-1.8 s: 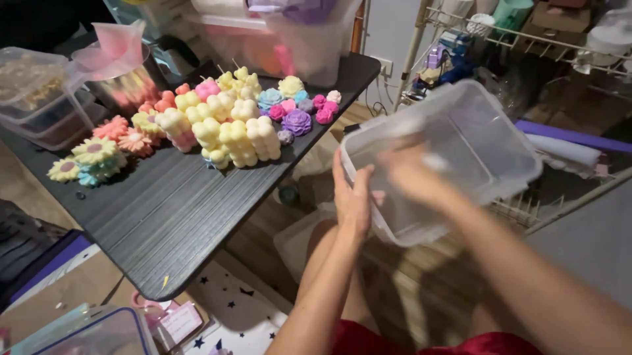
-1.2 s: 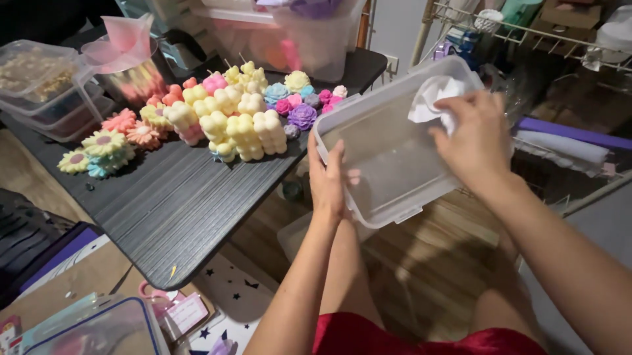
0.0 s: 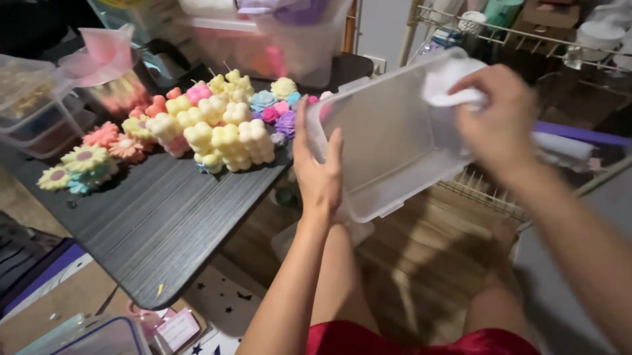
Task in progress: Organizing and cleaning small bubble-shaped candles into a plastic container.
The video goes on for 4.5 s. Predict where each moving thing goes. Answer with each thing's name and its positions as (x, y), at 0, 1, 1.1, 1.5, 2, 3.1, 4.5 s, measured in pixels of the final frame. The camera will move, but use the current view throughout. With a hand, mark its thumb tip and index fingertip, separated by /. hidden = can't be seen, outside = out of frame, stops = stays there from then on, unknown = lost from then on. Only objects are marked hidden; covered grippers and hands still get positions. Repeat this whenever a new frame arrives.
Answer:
clear plastic container: (393, 136) (352, 118) (365, 122) (397, 107) (378, 126) (321, 117) (377, 167)
white wipe cloth: (450, 83) (441, 126) (443, 103) (396, 185) (398, 139) (384, 137) (338, 157)
left hand: (342, 134)/(308, 94) (311, 120)/(255, 69) (322, 124)/(266, 66) (340, 128)/(298, 66) (328, 134)/(280, 71) (255, 105)/(193, 46) (346, 198)/(304, 131)
right hand: (447, 121)/(444, 109) (424, 104)/(423, 103) (425, 100)/(435, 84) (354, 193)/(346, 174) (412, 167)/(400, 149) (397, 144)/(387, 143) (383, 96)/(333, 115)

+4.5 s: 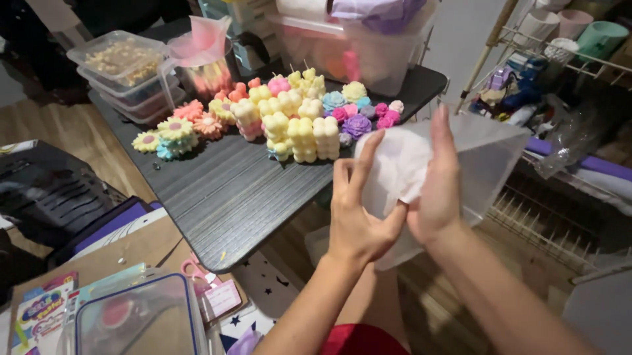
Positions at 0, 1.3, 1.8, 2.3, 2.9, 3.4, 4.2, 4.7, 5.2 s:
clear plastic container: (439, 182) (421, 155) (397, 141) (402, 166) (393, 176) (338, 145) (175, 245) (185, 241) (186, 230)
white wipe cloth: (400, 166) hidden (438, 218) (429, 192) (459, 107) (409, 212) (289, 204) (204, 243) (263, 178)
left hand: (401, 208)/(373, 135) (399, 152)/(357, 80) (362, 140)/(310, 66) (351, 151)/(304, 79) (307, 165)/(276, 104) (244, 168)/(190, 107) (90, 306)/(81, 312) (75, 321)/(93, 314) (132, 317)/(123, 336)
right hand: (461, 112)/(400, 123) (384, 220)/(370, 208) (419, 233)/(421, 219) (455, 221)/(454, 215) (519, 80)/(452, 92) (437, 138)/(394, 163) (242, 168)/(273, 180) (184, 235)/(185, 226) (255, 132)/(238, 142)

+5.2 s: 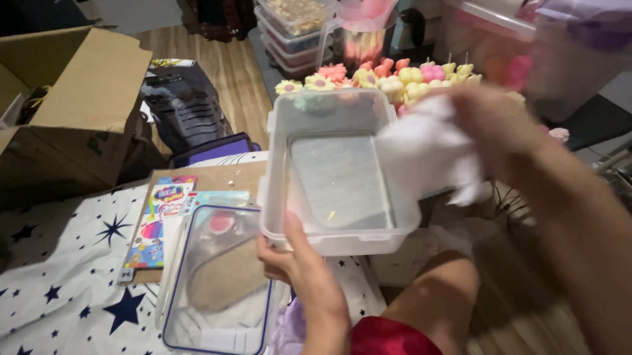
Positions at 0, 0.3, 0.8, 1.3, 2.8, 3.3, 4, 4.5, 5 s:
clear plastic container: (338, 170) (362, 162) (390, 164) stops
white wipe cloth: (431, 150) (522, 162) (541, 142) (602, 123) (497, 74) (523, 117) (500, 116) (443, 88) (406, 75)
yellow bubble candle: (452, 122) (452, 122) (452, 122) (472, 91) (477, 99) (504, 147) (482, 145) (439, 103) (409, 82)
left hand: (287, 220)/(261, 233) (311, 207)/(285, 204) (450, 107)/(452, 73) (479, 110)/(470, 84) (506, 105)/(469, 31) (524, 160)/(523, 64) (507, 159)/(479, 78) (459, 108)/(422, 74) (417, 86)/(381, 67)
right hand: (449, 101)/(419, 107) (510, 122)/(519, 111) (551, 106)/(556, 99) outside (512, 96)/(518, 93) (527, 115)/(495, 134) (514, 137)/(514, 118) (474, 96)/(465, 78) (429, 52)/(399, 55)

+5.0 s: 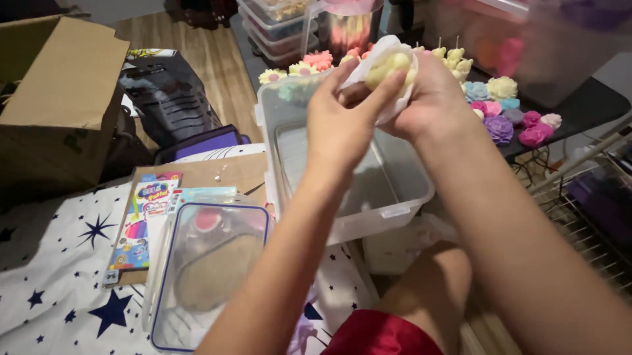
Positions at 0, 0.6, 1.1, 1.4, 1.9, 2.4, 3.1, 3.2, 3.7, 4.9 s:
white wipe cloth: (385, 64) (391, 87) (580, 136) (500, 144) (506, 135) (451, 93) (421, 65) (406, 54) (436, 99) (420, 53)
yellow bubble candle: (389, 71) (348, 74) (348, 113) (347, 118) (358, 111) hidden hidden hidden hidden (329, 118)
cream bubble candle: (466, 122) (466, 122) (466, 122) (466, 123) (468, 114) (387, 91) (385, 80) (371, 90) (363, 93) (402, 87)
left hand: (395, 77)/(358, 56) (345, 77)/(355, 76) (348, 120)/(346, 98) (344, 103)/(356, 91) (364, 113)/(352, 86) (363, 74)/(399, 93) (377, 84)/(397, 86) (376, 78)/(398, 80) (341, 83)/(358, 95) (385, 90)/(404, 95)
right hand: (408, 39)/(377, 42) (407, 75)/(403, 70) (523, 91)/(522, 80) (462, 132)/(478, 109) (463, 123)/(476, 101) (455, 46)/(447, 26) (390, 92)/(428, 51) (400, 95)/(418, 50) (457, 69)/(455, 66) (460, 72)/(441, 55)

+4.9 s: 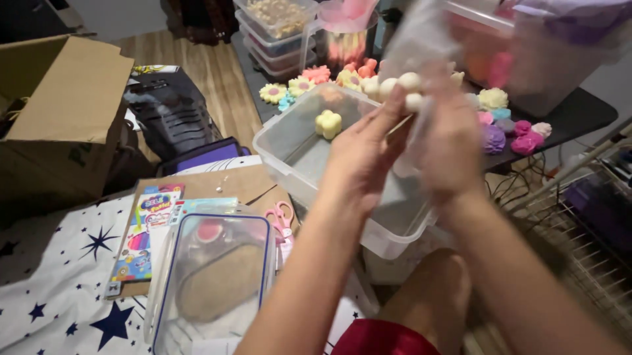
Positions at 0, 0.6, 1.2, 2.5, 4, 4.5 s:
clear plastic container: (351, 168) (351, 168) (351, 168) (370, 161) (380, 165) (380, 165)
white wipe cloth: (420, 59) (401, 89) (428, 147) (544, 111) (462, 87) (470, 170)
cream bubble candle: (403, 92) (420, 115) (421, 94) hidden (331, 129) (331, 129)
cream bubble candle: hidden hidden hidden (502, 106) (422, 102) (468, 111)
left hand: (387, 94)/(405, 99) (430, 122)/(416, 106) (403, 121)/(410, 61) (345, 125)/(324, 112) (424, 107)/(419, 97) (467, 138)/(463, 82)
right hand: (457, 77)/(439, 62) (441, 72)/(416, 82) (444, 85)/(414, 86) (497, 129)/(513, 119) (483, 82)/(472, 79) (484, 78)/(451, 90)

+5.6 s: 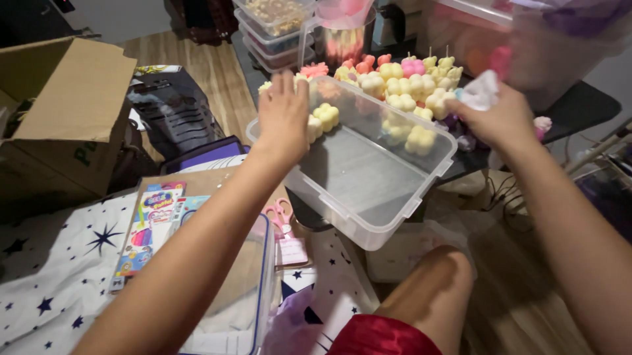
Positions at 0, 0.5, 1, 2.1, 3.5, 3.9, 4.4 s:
white wipe cloth: (481, 94) (501, 58) (506, 86) (397, 126) (415, 129) (480, 102) (471, 103)
cream bubble candle: (440, 102) (474, 68) (399, 77) (389, 79) hidden hidden (279, 155)
pale yellow bubble candle: (422, 86) (422, 86) (422, 86) (422, 86) (422, 86) (422, 86) (425, 73)
left hand: (295, 131)/(295, 94) (371, 83)/(347, 78) (375, 82)/(401, 87) (403, 88)/(375, 59) (284, 123)/(274, 99) (276, 130)/(258, 103) (301, 98)/(275, 88)
right hand: (450, 106)/(471, 97) (453, 83)/(487, 76) (505, 51)/(488, 58) (432, 59)/(391, 70) (410, 103)/(410, 101) (440, 85)/(449, 66) (414, 89)/(439, 74)

